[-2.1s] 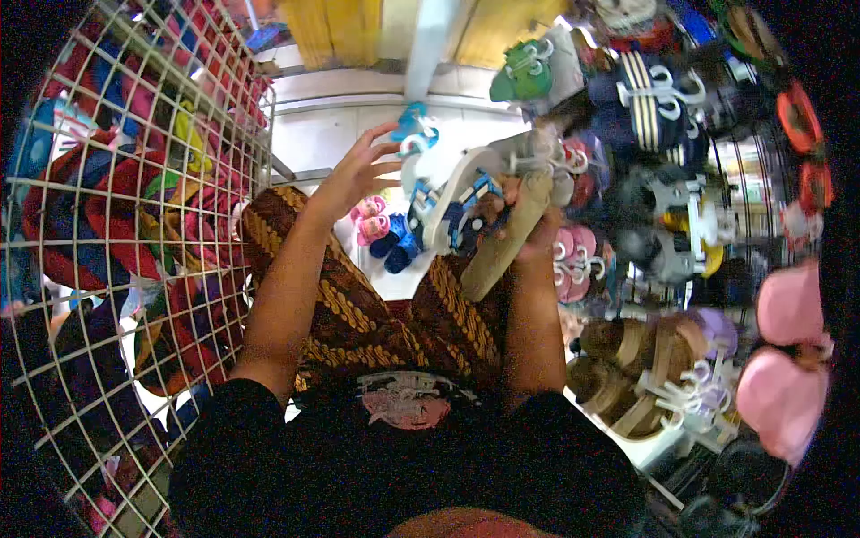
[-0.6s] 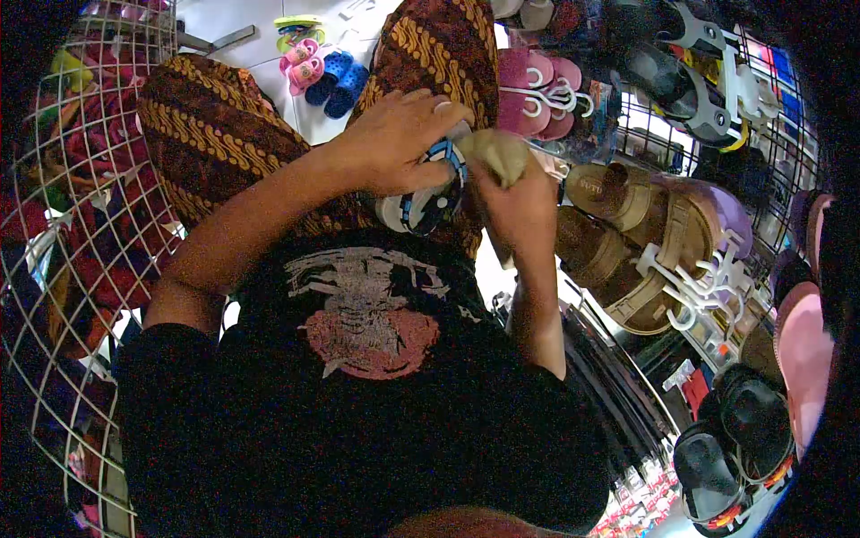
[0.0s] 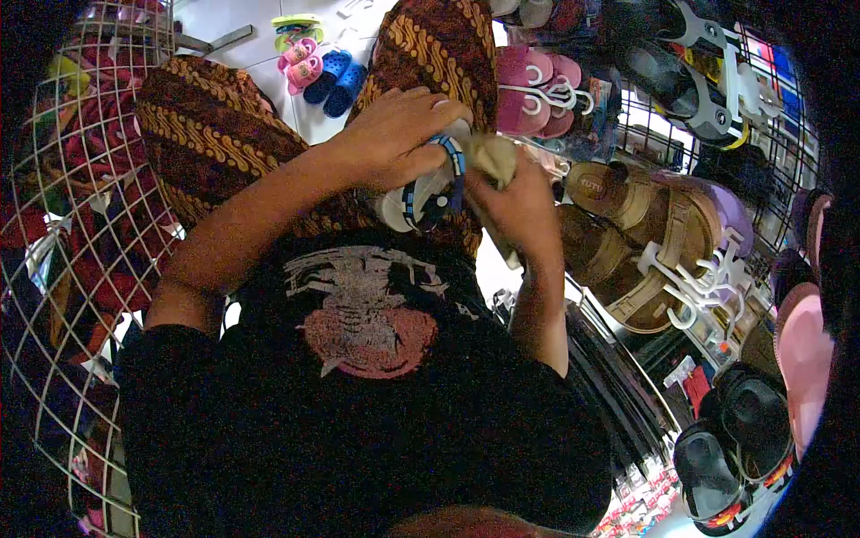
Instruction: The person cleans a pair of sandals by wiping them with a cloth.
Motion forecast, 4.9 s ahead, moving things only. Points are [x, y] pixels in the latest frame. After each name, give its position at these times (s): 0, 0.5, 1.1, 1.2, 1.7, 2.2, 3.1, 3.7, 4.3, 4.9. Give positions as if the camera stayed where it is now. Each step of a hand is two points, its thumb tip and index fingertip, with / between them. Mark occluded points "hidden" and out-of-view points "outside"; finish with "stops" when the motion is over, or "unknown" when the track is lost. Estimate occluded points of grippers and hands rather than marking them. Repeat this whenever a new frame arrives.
pair of grey sandals with blue straps: [425, 188] [419, 184] [412, 192] [417, 187] [421, 163] [430, 157] [421, 143] [404, 131] [419, 140] [368, 125]
folded beige cloth: [493, 164] [486, 161] [467, 164] [492, 145] [481, 158] [479, 149] [479, 134] [443, 149] [478, 121] [489, 157]
left hand: [440, 151]/[464, 116] [444, 135]/[472, 108] [447, 130]/[460, 117] [442, 133]/[454, 116] [441, 157]/[433, 97] [412, 178]/[431, 131] [423, 188]/[427, 151] [414, 192]/[414, 170] [418, 187]/[412, 172] [375, 119]/[386, 102]
right hand: [467, 173]/[481, 148] [462, 176]/[482, 154] [448, 180]/[475, 158] [473, 154]/[502, 140] [452, 163]/[485, 125] [459, 167]/[484, 147] [460, 149]/[488, 133] [450, 165]/[472, 135] [460, 137]/[494, 125] [485, 128]/[482, 119]

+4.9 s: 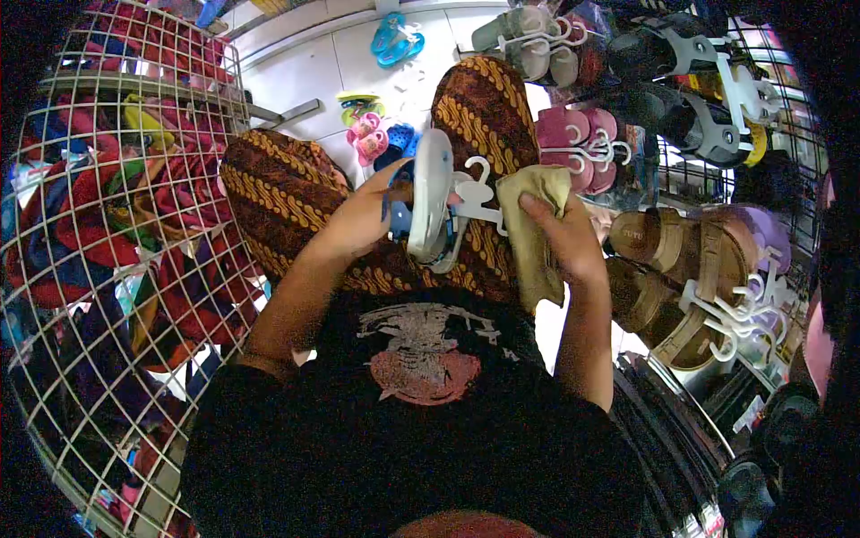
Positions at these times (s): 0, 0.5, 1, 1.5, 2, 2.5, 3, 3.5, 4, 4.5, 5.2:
pair of grey sandals with blue straps: [427, 202] [438, 198] [458, 180] [452, 190] [458, 178] [462, 178] [465, 174] [467, 168] [468, 167] [471, 169] [456, 186]
folded beige cloth: [529, 222] [504, 271] [483, 260] [483, 260] [483, 260] [483, 260] [483, 260] [483, 260] [483, 260] [483, 260] [480, 267]
left hand: [432, 198]/[441, 181] [433, 166]/[429, 154] [434, 181]/[434, 150] [436, 169]/[441, 148] [447, 194]/[441, 176] [453, 215]/[460, 193] [448, 205]/[457, 188] [451, 205]/[458, 188] [451, 203]/[458, 186] [451, 209]/[462, 190] [430, 192]/[444, 183]
right hand: [524, 196]/[524, 187] [509, 239]/[500, 241] [450, 233]/[464, 205] [469, 213]/[467, 218] [471, 200]/[468, 212] [465, 206]/[470, 217] [467, 198]/[459, 200] [463, 197]/[460, 204] [464, 199]/[463, 207] [460, 199]/[462, 199] [476, 302]/[486, 236]

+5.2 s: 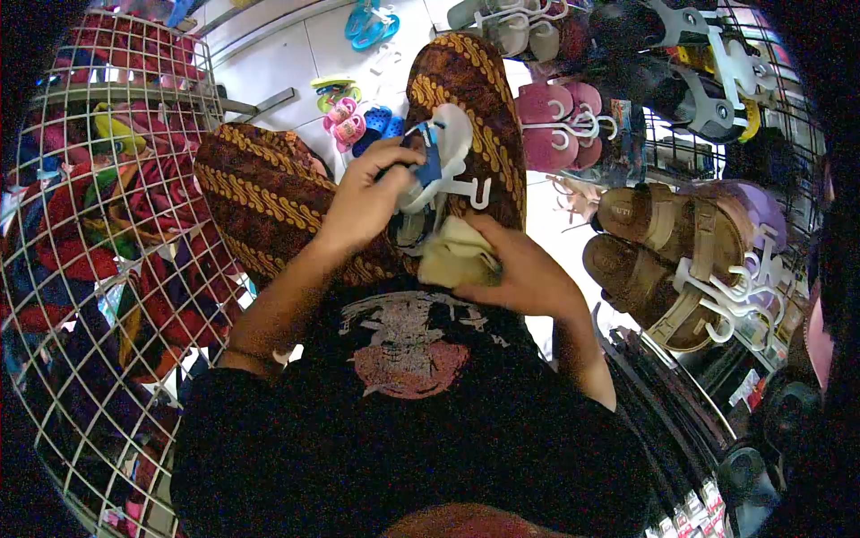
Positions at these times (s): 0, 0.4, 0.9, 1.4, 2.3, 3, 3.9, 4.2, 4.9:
pair of grey sandals with blue straps: [433, 168] [460, 172] [460, 182] [429, 172] [427, 170] [439, 168] [441, 168] [444, 162] [444, 153]
folded beige cloth: [458, 254] [519, 202] [508, 188] [516, 196] [496, 206] [492, 198] [511, 191] stops
left hand: [405, 175]/[419, 165] [473, 205]/[453, 165] [454, 162]/[460, 146] [401, 123]/[421, 127] [407, 135]/[416, 126] [432, 157]/[434, 141] [421, 220]/[383, 183] [429, 207]/[382, 168] [395, 151]/[389, 133]
right hand: [459, 288]/[466, 218] [513, 204]/[538, 169] [510, 204]/[531, 164] [511, 179]/[539, 152] [495, 191]/[500, 173] [504, 172]/[501, 152] [525, 151]/[512, 155] [529, 151]/[513, 155] [520, 162]/[514, 150]

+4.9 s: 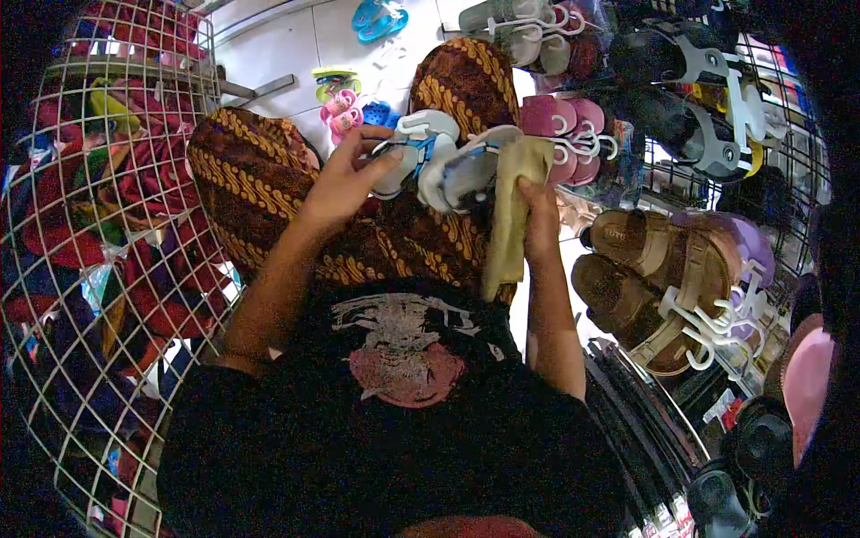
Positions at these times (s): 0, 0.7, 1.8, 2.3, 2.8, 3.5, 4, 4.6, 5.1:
pair of grey sandals with blue straps: [446, 161] [478, 177] [464, 158] [463, 155] [453, 150] stops
folded beige cloth: [513, 208] [531, 217] [508, 210] [506, 213] [502, 208] [504, 206] [512, 204] [524, 194] [516, 199]
left hand: [398, 155]/[392, 135] [463, 204]/[467, 179] [457, 218]/[464, 193] [453, 217]/[458, 198] [443, 192]/[453, 179] [460, 196]/[458, 176] [455, 190]/[451, 167] [455, 197]/[454, 176] [452, 197]/[451, 175]
right hand: [520, 178]/[515, 164] [541, 180]/[521, 163] [509, 179]/[506, 165] [511, 177]/[497, 174] [508, 174]/[496, 167] [508, 169]/[494, 168] [503, 204]/[531, 180] [508, 186]/[529, 172] [496, 191]/[524, 171]

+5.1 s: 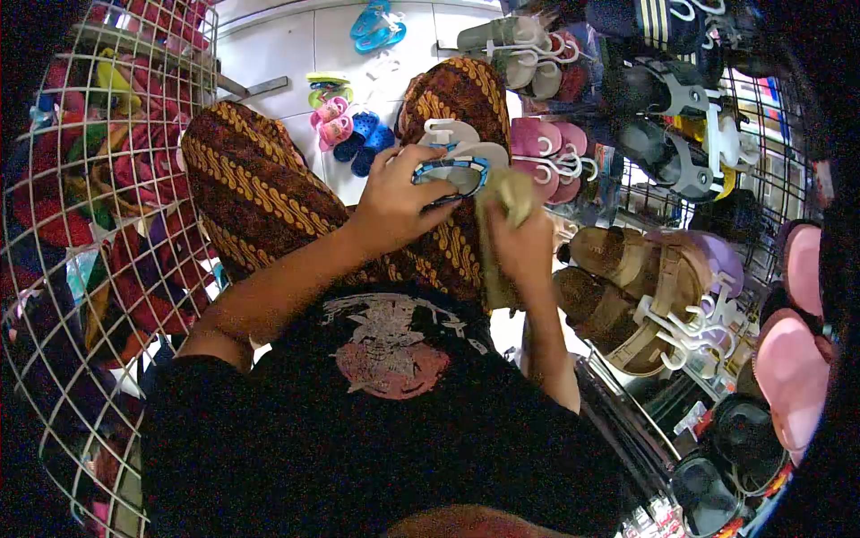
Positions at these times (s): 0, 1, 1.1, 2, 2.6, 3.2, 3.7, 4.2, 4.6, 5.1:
pair of grey sandals with blue straps: [457, 164] [460, 158] [459, 160] [427, 147] [438, 141] [436, 139] [447, 144] [450, 151] [452, 153] [440, 148]
folded beige cloth: [505, 213] [527, 194] [532, 186] [492, 170] [450, 199] [520, 162] [507, 183] [510, 185] [506, 188] [486, 191]
left hand: [448, 207]/[450, 187] [447, 203]/[450, 184] [444, 204]/[449, 185] [420, 162]/[402, 151] [423, 157]/[410, 147] [427, 163]/[412, 151] [440, 183]/[439, 167] [447, 196]/[444, 181] [446, 193]/[445, 178] [441, 177]/[432, 156]
right hand: [488, 204]/[514, 187] [518, 178]/[543, 170] [525, 179]/[548, 168] [482, 181]/[515, 162] [454, 213]/[479, 184] [504, 168]/[530, 156] [490, 171]/[533, 146] [495, 180]/[520, 163] [500, 179]/[523, 164] [475, 191]/[497, 165]

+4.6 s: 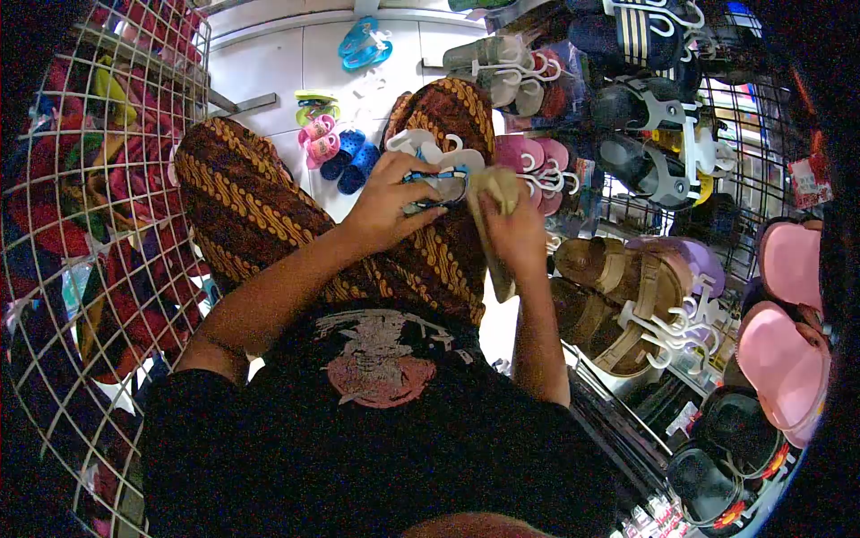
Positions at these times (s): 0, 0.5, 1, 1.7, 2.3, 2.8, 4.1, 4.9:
pair of grey sandals with blue straps: [441, 172] [430, 168] [434, 168] [435, 173] [441, 174] [450, 186] [327, 44] [317, 12]
folded beige cloth: [492, 204] [474, 208] [477, 218] [476, 224] [498, 171] [514, 222] [391, 50] [395, 48]
left hand: [436, 210]/[434, 196] [431, 195]/[423, 175] [436, 209]/[426, 183] [431, 214]/[428, 189] [426, 219]/[446, 198] [435, 214]/[455, 188] [325, 38]/[323, 7] [316, 18]/outside
right hand: [486, 196]/[507, 181] [463, 208]/[484, 183] [468, 202]/[497, 168] [467, 198]/[498, 170] [496, 182]/[523, 151] [508, 197]/[517, 184] [368, 13]/[362, 23] [384, 13]/[389, 23]

